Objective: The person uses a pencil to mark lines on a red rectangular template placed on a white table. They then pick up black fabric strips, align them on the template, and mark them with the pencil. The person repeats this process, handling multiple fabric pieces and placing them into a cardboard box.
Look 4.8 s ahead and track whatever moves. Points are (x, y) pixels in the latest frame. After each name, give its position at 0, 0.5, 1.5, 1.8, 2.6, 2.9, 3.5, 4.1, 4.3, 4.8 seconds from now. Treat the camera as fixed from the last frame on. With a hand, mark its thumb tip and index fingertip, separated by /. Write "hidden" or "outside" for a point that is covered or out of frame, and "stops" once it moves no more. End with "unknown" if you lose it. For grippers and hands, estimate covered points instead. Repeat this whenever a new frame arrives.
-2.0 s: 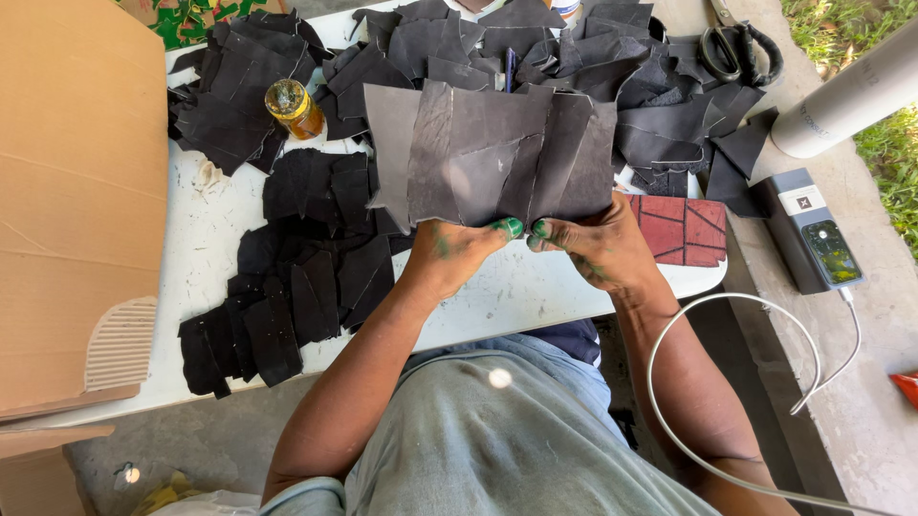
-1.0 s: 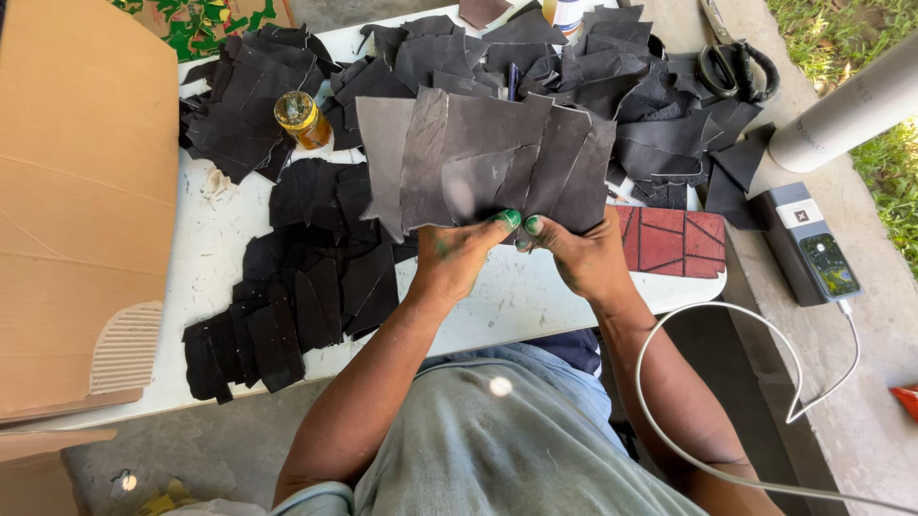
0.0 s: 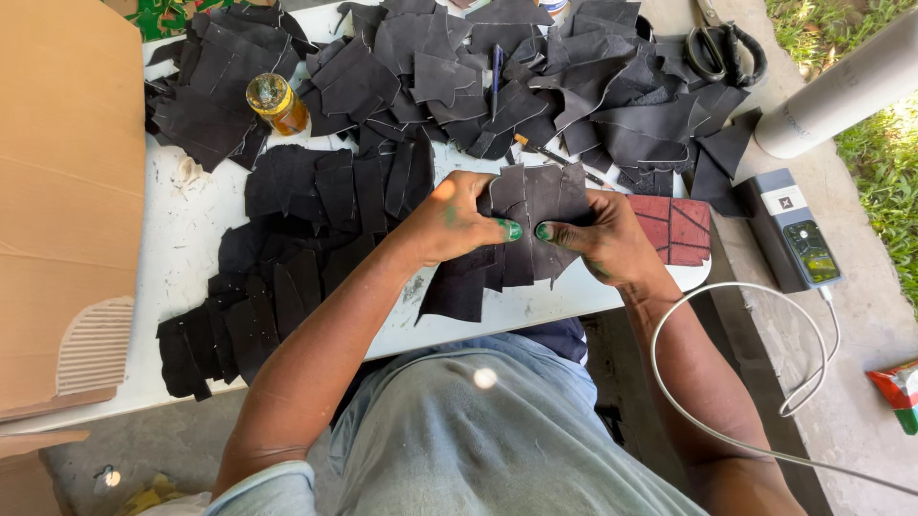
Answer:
black patchwork fabric panel: (514, 247) (499, 259) (488, 270) (488, 268) (491, 267) (489, 266) (488, 268) (497, 267) stops
left hand: (510, 232)/(510, 200) (505, 226)/(481, 187) (458, 253)/(459, 213) (485, 298)/(485, 246) (482, 302)/(483, 246) (481, 303)/(476, 238) (472, 299)/(473, 237) (502, 309)/(507, 244) stops
right hand: (542, 231)/(537, 214) (529, 230)/(538, 233) (540, 262)/(531, 236) (506, 295)/(499, 265) (517, 280)/(511, 282) (510, 307)/(498, 276) (556, 299)/(551, 274) (520, 331)/(526, 277) (506, 319)/(526, 259) (521, 337)/(539, 280)

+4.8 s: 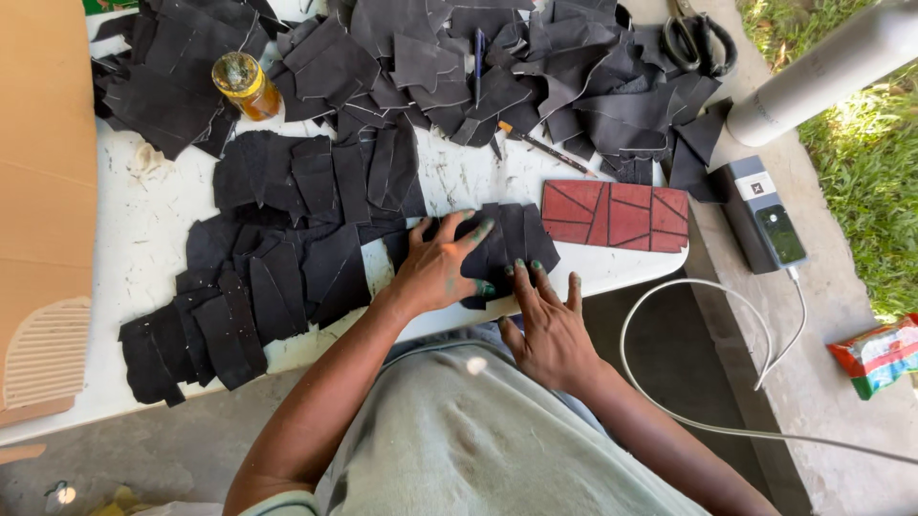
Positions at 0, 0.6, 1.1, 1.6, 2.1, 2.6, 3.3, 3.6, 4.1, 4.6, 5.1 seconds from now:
black patchwork fabric panel: (480, 252) (473, 244) (474, 240) (473, 244) (479, 248) (478, 245) (476, 247) (475, 235) (487, 276) (487, 276) (492, 284)
red rectangular template with black lines: (615, 215) (615, 215) (615, 215) (615, 215) (615, 215) (615, 215) (615, 215) (615, 215) (636, 238) (549, 222) (494, 258)
pencil with yellow end: (548, 151) (548, 151) (548, 151) (548, 151) (548, 151) (548, 151) (548, 151) (548, 151) (546, 162) (717, 141) (558, 240)
left hand: (481, 291)/(485, 226) (475, 288)/(495, 250) (473, 289)/(492, 256) (474, 286)/(490, 248) (485, 286)/(487, 236) (480, 261)/(501, 222) (482, 273)/(504, 247) (497, 290)/(504, 284) (575, 255)/(561, 199) (463, 224)/(461, 195) (429, 274)/(407, 243)
right hand: (505, 318)/(520, 261) (503, 251)/(506, 209) (499, 254)/(503, 212) (507, 258)/(507, 216) (530, 338)/(533, 282) (534, 307)/(524, 246) (572, 244)/(576, 207) (559, 187)/(556, 154) (558, 168)/(539, 142) (685, 157)/(675, 138) (546, 254)/(556, 214)

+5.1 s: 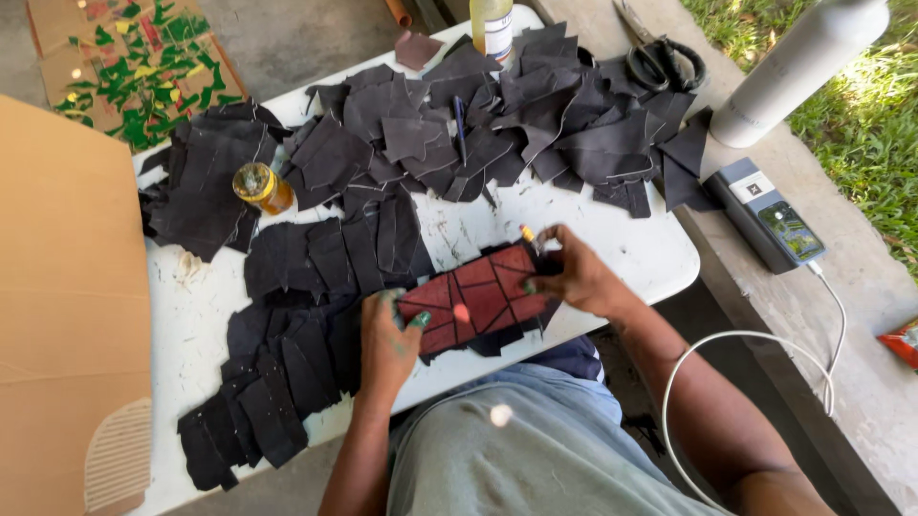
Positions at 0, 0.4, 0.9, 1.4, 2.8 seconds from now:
black patchwork fabric panel: (480, 322) (490, 242) (463, 231) (465, 232) (477, 238)
red rectangular template with black lines: (472, 298) (483, 247) (469, 234) (471, 227) (485, 233)
pencil with yellow end: (538, 272) (591, 202) (571, 210) (579, 197) (585, 206)
left hand: (427, 323)/(403, 296) (392, 290)/(428, 236) (403, 248)/(404, 232) (399, 245)/(403, 231) (403, 239)/(400, 204)
right hand: (529, 287)/(535, 248) (575, 223)/(560, 186) (542, 230)/(533, 185) (545, 214)/(542, 200) (557, 219)/(557, 203)

